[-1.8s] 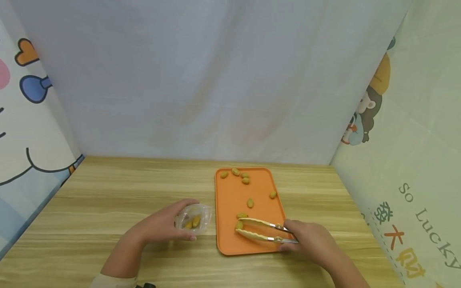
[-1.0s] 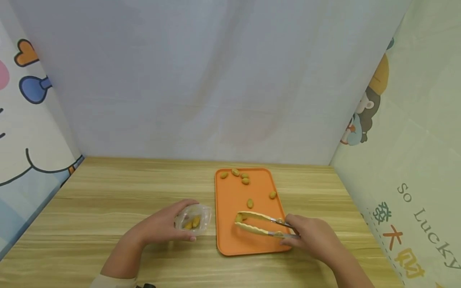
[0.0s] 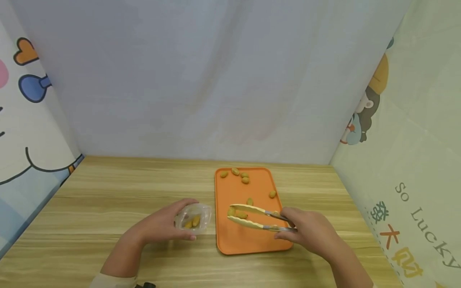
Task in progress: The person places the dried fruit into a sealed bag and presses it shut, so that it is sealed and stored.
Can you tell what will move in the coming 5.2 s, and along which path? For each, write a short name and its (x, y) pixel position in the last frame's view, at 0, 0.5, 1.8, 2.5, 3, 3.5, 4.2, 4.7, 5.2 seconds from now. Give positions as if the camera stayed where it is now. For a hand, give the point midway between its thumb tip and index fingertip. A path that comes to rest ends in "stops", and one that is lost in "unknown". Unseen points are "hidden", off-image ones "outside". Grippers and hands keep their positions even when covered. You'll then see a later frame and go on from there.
metal tongs with yellow tips: (264, 220) (259, 218) (235, 218) (234, 217) (248, 210) (264, 214) (274, 222) stops
yellow-green dried fruit: (231, 212) (225, 211) (201, 214) (198, 217) (199, 218) (198, 218) (198, 218) hidden hidden
right hand: (274, 228) (269, 225) (247, 224) (246, 223) (257, 219) (273, 224) (281, 229) stops

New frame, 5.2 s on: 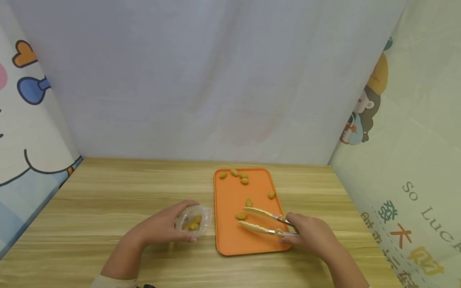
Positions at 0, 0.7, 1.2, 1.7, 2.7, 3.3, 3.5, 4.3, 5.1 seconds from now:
metal tongs with yellow tips: (274, 225) (272, 225) (272, 224) (272, 224) (273, 224) (266, 222) (261, 221) (243, 217) (233, 218)
yellow-green dried fruit: (241, 216) (241, 216) (241, 216) (241, 216) (241, 215) (232, 213) (227, 213) (208, 213) (199, 217)
right hand: (280, 231) (280, 231) (279, 230) (279, 230) (281, 230) (275, 229) (271, 228) (256, 223) (246, 222)

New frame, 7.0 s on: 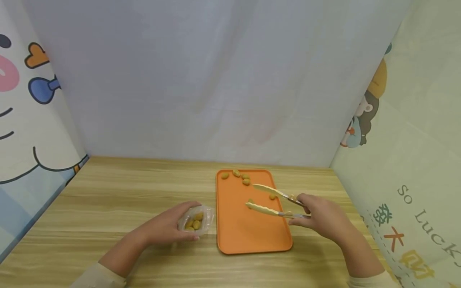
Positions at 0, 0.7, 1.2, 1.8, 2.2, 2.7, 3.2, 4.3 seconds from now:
metal tongs with yellow tips: (283, 206) (285, 210) (280, 209) (279, 208) (278, 207) (278, 207) (279, 207) (271, 206)
yellow-green dried fruit: (250, 202) (250, 202) (250, 202) (250, 202) (250, 202) (250, 201) (251, 200) (241, 199)
right hand: (290, 215) (289, 217) (286, 214) (282, 212) (282, 212) (281, 212) (283, 213) (278, 213)

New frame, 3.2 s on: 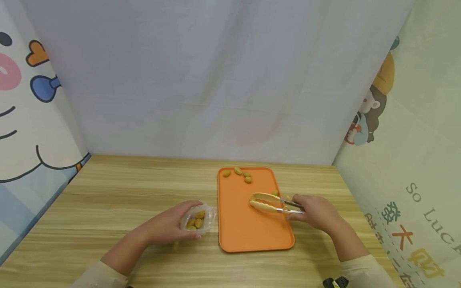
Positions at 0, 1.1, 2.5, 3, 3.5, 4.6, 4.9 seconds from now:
metal tongs with yellow tips: (282, 206) (274, 204) (235, 214) (233, 215) (234, 217) (275, 194) (287, 196)
yellow-green dried fruit: (254, 198) (242, 197) (200, 214) (200, 216) (200, 217) hidden hidden
right hand: (286, 211) (281, 212) (248, 219) (247, 220) (245, 219) (283, 203) (294, 205)

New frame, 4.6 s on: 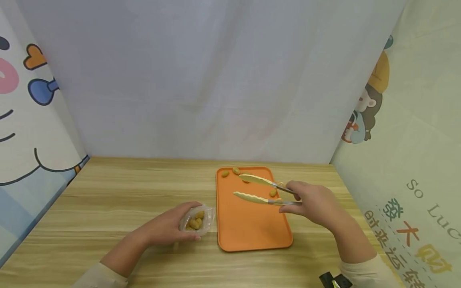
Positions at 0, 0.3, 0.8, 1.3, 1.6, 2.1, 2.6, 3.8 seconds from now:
metal tongs with yellow tips: (273, 194) (285, 196) (295, 199) (299, 201) (299, 200) (297, 199) stops
right hand: (280, 203) (291, 205) (301, 207) (304, 208) (303, 208) (301, 204) stops

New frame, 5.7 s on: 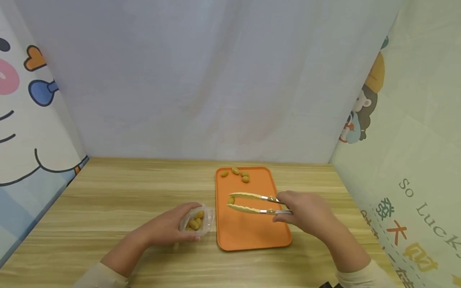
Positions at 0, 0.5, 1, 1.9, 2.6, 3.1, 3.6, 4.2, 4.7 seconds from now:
metal tongs with yellow tips: (264, 205) (250, 212) (240, 216) (233, 218) (232, 218) (246, 201) (264, 190) (268, 186) (267, 187)
yellow-green dried fruit: (231, 200) (216, 210) (206, 216) (201, 219) (201, 220) hidden hidden hidden hidden
right hand: (273, 212) (260, 217) (250, 219) (243, 220) (242, 219) (256, 208) (267, 196) (270, 188) (269, 191)

